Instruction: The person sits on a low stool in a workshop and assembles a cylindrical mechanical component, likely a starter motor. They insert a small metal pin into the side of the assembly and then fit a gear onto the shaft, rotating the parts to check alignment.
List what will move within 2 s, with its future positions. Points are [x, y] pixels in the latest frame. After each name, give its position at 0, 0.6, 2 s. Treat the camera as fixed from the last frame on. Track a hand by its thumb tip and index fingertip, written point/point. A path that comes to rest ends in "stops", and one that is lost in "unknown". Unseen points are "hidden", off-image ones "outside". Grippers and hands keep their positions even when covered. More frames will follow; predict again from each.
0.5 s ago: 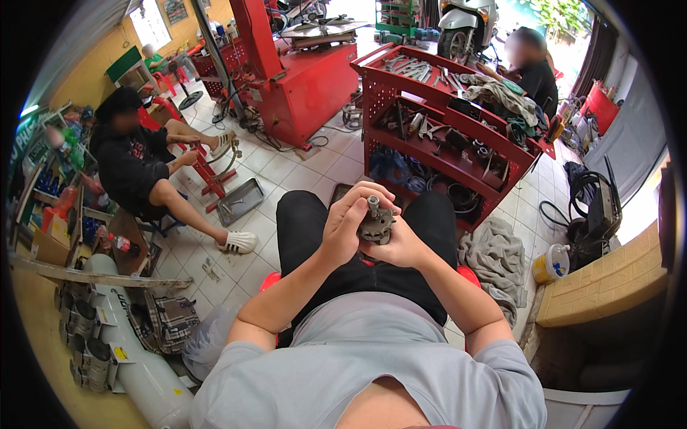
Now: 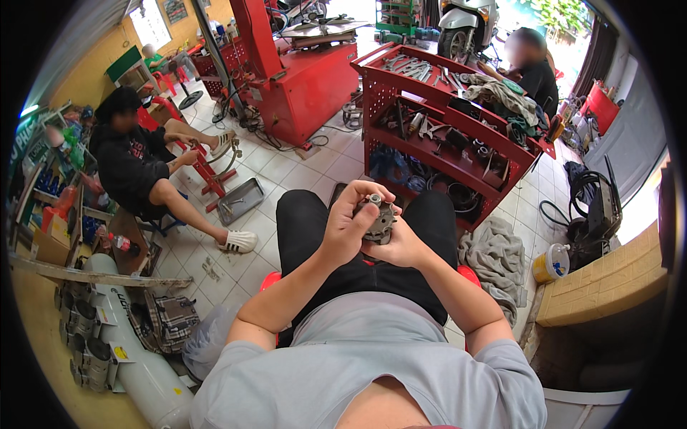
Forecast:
gray metal starter motor assembly: [376, 221] [376, 222] [370, 236]
left hand: [368, 201]/[385, 195] [369, 201]/[382, 198] [371, 215]/[371, 205]
right hand: [362, 244]/[362, 230] [361, 245]/[360, 232] outside/[541, 405]

